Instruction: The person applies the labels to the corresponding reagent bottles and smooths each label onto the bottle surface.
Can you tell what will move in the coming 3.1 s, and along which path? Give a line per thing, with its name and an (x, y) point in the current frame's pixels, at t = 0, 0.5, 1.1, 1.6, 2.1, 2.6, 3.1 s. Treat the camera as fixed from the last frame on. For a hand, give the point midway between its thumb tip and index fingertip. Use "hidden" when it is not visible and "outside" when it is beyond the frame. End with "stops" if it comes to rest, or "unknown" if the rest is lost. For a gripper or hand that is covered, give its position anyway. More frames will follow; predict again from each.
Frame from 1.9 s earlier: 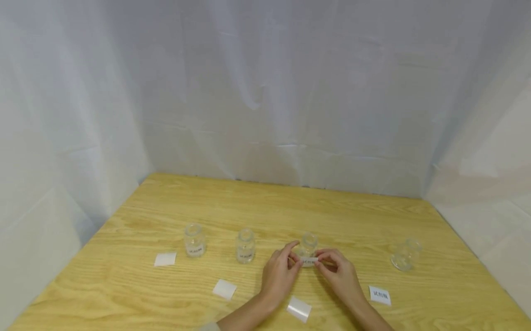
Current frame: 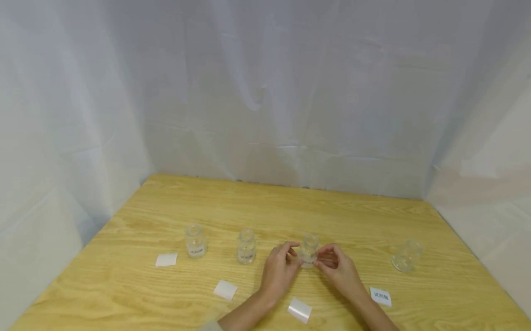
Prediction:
right hand: (308, 254) (305, 250) (307, 253) (305, 255) (307, 255) (308, 254) (319, 248)

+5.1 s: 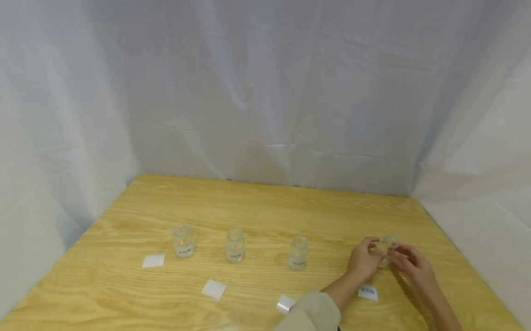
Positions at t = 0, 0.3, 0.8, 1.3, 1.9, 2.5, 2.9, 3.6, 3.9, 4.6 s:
clear glass reagent bottle: (386, 251) (377, 252) (366, 253) (363, 254) stops
white printed label: (368, 291) (368, 291) (368, 291) (368, 291) (368, 291) (367, 291) (368, 291) (363, 284) (363, 283) (363, 279)
left hand: (373, 244) (366, 244) (356, 246) (351, 247) (353, 281) (352, 284) (352, 284) (344, 278) (346, 278) (351, 274)
right hand: (384, 247) (376, 247) (366, 249) (363, 250) (365, 275) (360, 285) (360, 284) (359, 277) (359, 278) (354, 278)

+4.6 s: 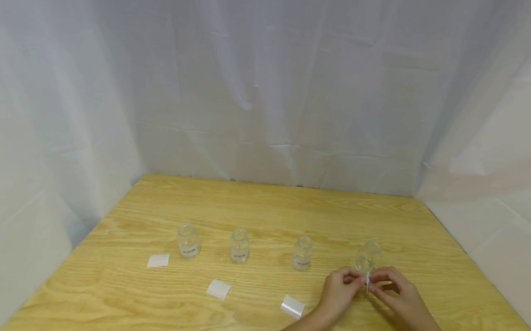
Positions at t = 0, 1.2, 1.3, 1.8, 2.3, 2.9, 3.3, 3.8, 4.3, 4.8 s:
white printed label: (368, 280) (366, 281) (367, 282) (372, 281) (373, 276) (381, 271) stops
white label backing paper: hidden hidden hidden hidden (367, 283) (364, 276) (368, 293) (365, 307) stops
left hand: (356, 275) (359, 280) (359, 280) (354, 275) (349, 272) (345, 271) (347, 286) (342, 296) (340, 294) (353, 279)
right hand: (359, 279) (360, 278) (360, 278) (369, 275) (375, 272) (379, 267) (383, 265) (383, 266) stops

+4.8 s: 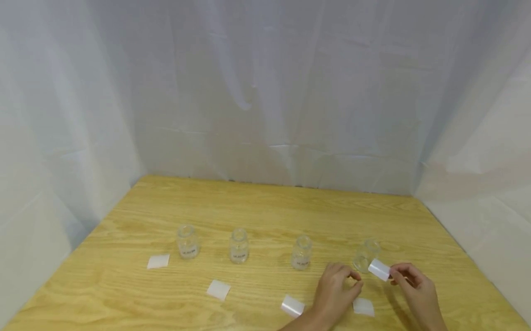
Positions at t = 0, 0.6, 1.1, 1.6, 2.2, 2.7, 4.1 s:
white printed label: (379, 269) (374, 273) (374, 276) (376, 275) (371, 270) (370, 268) (367, 266)
left hand: (352, 278) (366, 273) (366, 274) (363, 271) (350, 257) stops
right hand: (378, 266) (372, 270) (367, 271) (371, 266) (368, 267) (365, 264) (367, 262)

